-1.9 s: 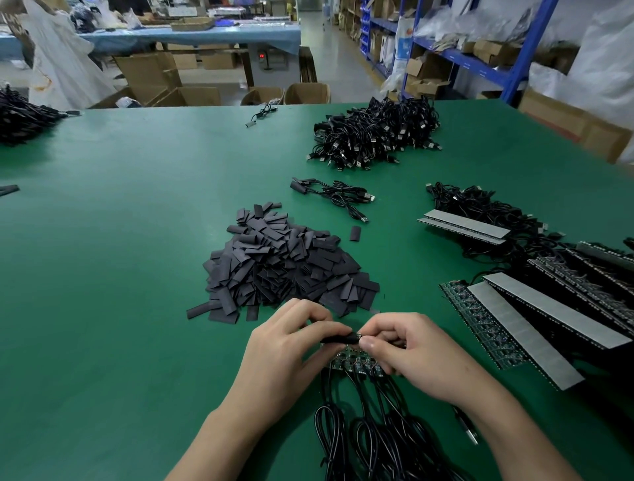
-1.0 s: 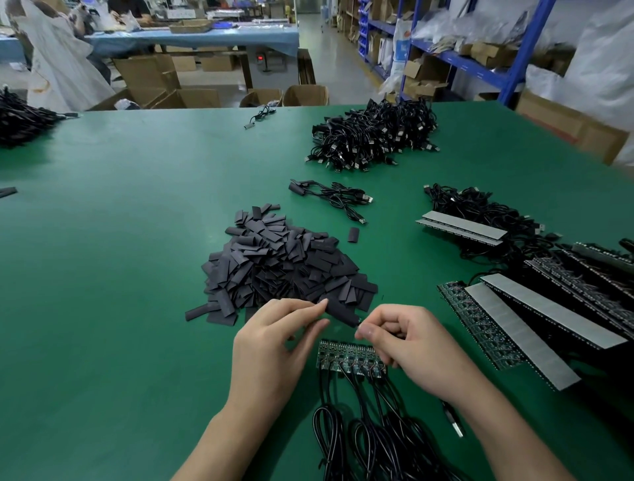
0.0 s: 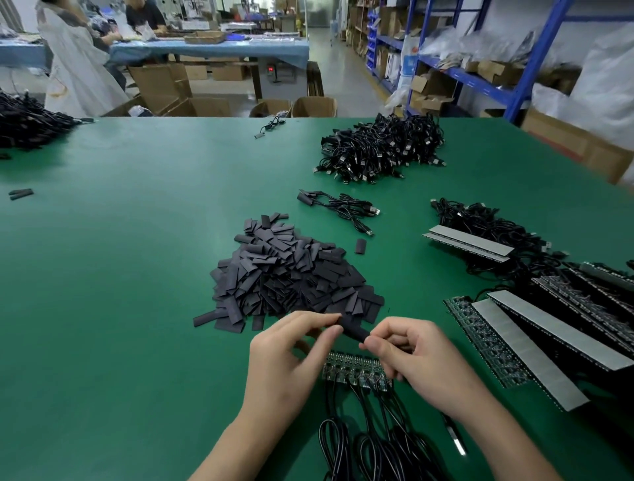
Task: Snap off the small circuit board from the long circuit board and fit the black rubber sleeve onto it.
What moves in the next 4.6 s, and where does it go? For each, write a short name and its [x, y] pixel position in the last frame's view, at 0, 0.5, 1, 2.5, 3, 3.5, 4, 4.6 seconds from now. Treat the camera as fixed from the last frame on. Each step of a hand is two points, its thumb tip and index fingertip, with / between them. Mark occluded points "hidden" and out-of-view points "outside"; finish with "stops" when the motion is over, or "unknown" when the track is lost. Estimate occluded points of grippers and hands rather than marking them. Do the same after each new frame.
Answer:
long circuit board with black cables: [357, 371] [357, 371] [356, 370] [348, 360] [343, 363] [344, 367] [347, 369] [346, 378]
small circuit board with USB cable: [367, 339] [370, 329] [337, 202] stops
black rubber sleeve: [353, 327] [345, 314] hidden [305, 210] stops
left hand: [335, 327]/[338, 318] [322, 321]/[324, 315] [345, 374]/[326, 344] [330, 348]/[333, 348] [326, 351]/[331, 350] [327, 352]/[330, 350] [328, 351]/[331, 350] [316, 318]/[317, 317]
right hand: [363, 340]/[363, 350] [380, 343]/[377, 332] [369, 211]/[363, 207] [333, 350]/[334, 354] [328, 350]/[329, 356] [329, 353]/[330, 358] [329, 354]/[331, 358] [319, 346]/[306, 332]

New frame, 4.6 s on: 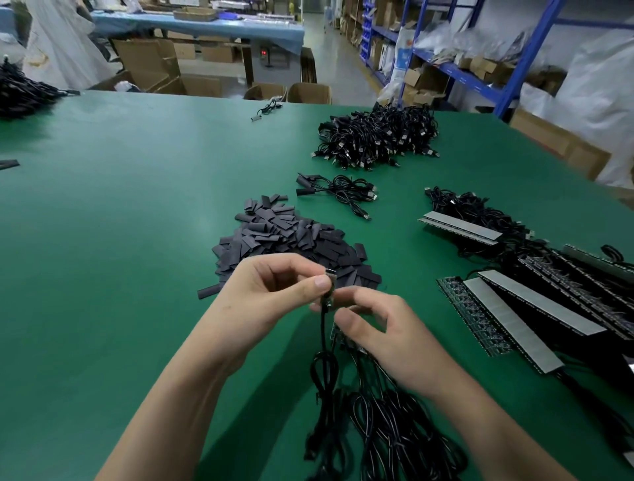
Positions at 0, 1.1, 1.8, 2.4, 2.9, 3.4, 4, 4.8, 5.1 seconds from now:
long circuit board with black cables: [355, 337] [337, 349] stops
small circuit board with USB cable: [329, 288] [408, 264] [366, 286] [360, 287] [377, 290] [352, 300] [354, 305] [359, 319] [359, 322]
black rubber sleeve: [360, 252] hidden [327, 282] [331, 300] [343, 310] [322, 294] [327, 298] [331, 314] [333, 317]
left hand: [329, 283]/[328, 283] [368, 252]/[364, 234] [323, 274]/[335, 270] [334, 307]/[344, 287] [349, 318]/[349, 296] [326, 299]/[328, 283] [331, 304]/[334, 291] [334, 320]/[337, 306] [336, 325]/[339, 307]
right hand: [331, 308]/[315, 300] [418, 272]/[403, 284] [362, 295]/[366, 303] [347, 291]/[341, 309] [356, 302]/[359, 313] [363, 304]/[358, 313] [362, 307]/[367, 315] [363, 316]/[373, 323] [362, 317]/[371, 324]

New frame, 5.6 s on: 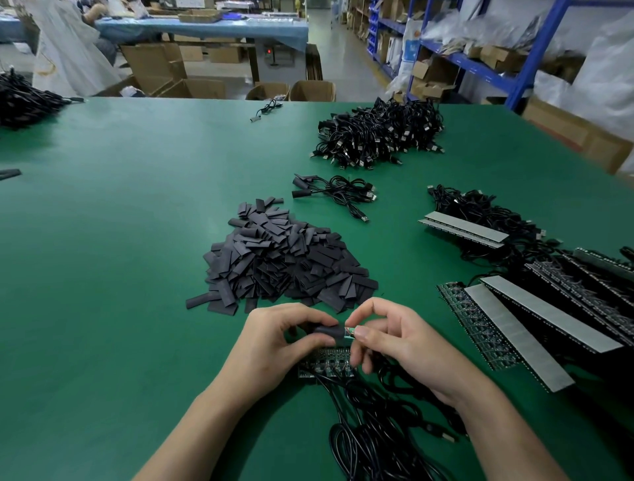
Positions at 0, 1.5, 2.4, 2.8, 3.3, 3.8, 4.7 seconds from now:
long circuit board with black cables: [327, 363] [327, 363] [327, 363] [327, 363] [323, 358] [344, 343] [341, 349]
small circuit board with USB cable: [350, 332] [352, 321] [336, 321] [370, 233] [327, 189] stops
black rubber sleeve: [330, 331] [336, 308] [316, 299] [348, 212] [298, 189] stops
left hand: [335, 338]/[335, 323] [322, 313]/[320, 297] [303, 294]/[304, 285] [316, 329]/[308, 317] [311, 383]/[307, 339] [326, 352]/[326, 329] [323, 337]/[323, 344]
right hand: [353, 329]/[348, 328] [351, 321]/[346, 333] [342, 349]/[348, 348] [369, 250]/[370, 252] [329, 186]/[331, 178] [328, 342]/[329, 338] [321, 344]/[328, 346]

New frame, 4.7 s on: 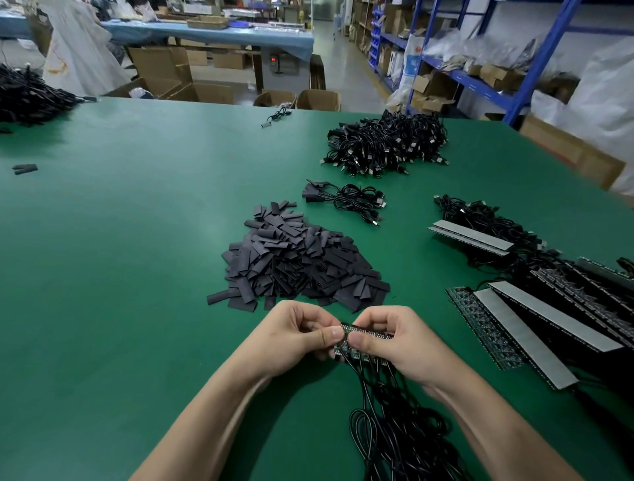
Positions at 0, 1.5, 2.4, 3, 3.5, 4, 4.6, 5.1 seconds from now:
long circuit board with black cables: [363, 343] [357, 356] stops
small circuit board with USB cable: hidden [407, 285] [374, 304] [362, 322] [360, 332] [363, 335] [364, 327] [367, 328]
black rubber sleeve: hidden hidden [332, 309] [342, 318] [341, 329] [345, 331] [344, 327] [349, 328]
left hand: [343, 333]/[344, 339] [385, 281]/[382, 268] [343, 318]/[341, 305] [346, 320]/[342, 311] [343, 328]/[344, 318] [348, 336]/[350, 321] [348, 332]/[347, 316] [352, 324]/[351, 314]
right hand: [342, 339]/[348, 341] [408, 288]/[405, 310] [381, 303]/[392, 329] [367, 324]/[381, 347] [364, 331]/[384, 355] [361, 334]/[371, 354] [367, 331]/[371, 342] [366, 329]/[367, 338]

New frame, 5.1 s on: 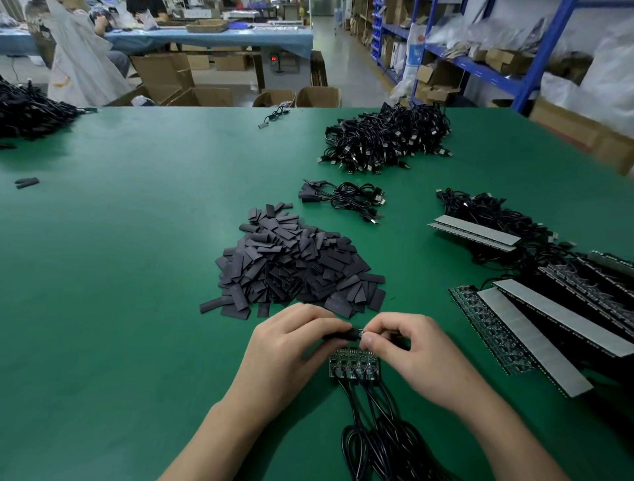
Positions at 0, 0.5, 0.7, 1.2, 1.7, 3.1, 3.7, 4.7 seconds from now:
long circuit board with black cables: [354, 365] [354, 365] [354, 365] [354, 365] [354, 365] [354, 365] [354, 365] [353, 352]
small circuit board with USB cable: [361, 335] [368, 325] [367, 324] [365, 330] [357, 331] [335, 326] [368, 237] [337, 195]
black rubber sleeve: [342, 335] [349, 318] [349, 315] [351, 316] [342, 312] [308, 295] [346, 209] [306, 185]
left hand: [345, 332]/[344, 321] [331, 324]/[329, 303] [330, 321]/[334, 304] [335, 320]/[335, 300] [329, 313]/[327, 300] [298, 294]/[298, 284] [322, 304]/[320, 276] [332, 368]/[332, 337]
right hand: [359, 337]/[361, 346] [367, 325]/[362, 338] [366, 322]/[360, 335] [361, 327]/[363, 345] [359, 331]/[357, 344] [353, 357]/[353, 349] [382, 263]/[382, 269] [346, 330]/[347, 334]

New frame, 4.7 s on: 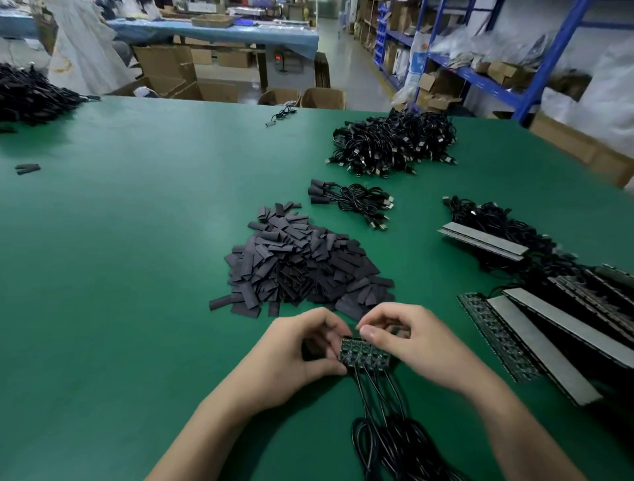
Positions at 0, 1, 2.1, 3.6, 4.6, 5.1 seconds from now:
long circuit board with black cables: [365, 354] [367, 340] [359, 355] stops
small circuit board with USB cable: hidden hidden [341, 325] [381, 307] [372, 325] [373, 329]
left hand: [345, 370]/[345, 339] [347, 334]/[350, 339] [343, 318]/[341, 325] [375, 326]/[373, 313] [354, 323]/[357, 307] [358, 330]/[361, 314]
right hand: [359, 332]/[360, 336] [348, 335]/[346, 338] [346, 342]/[336, 326] [372, 317]/[377, 336] [380, 326]/[392, 350] [378, 326]/[393, 350]

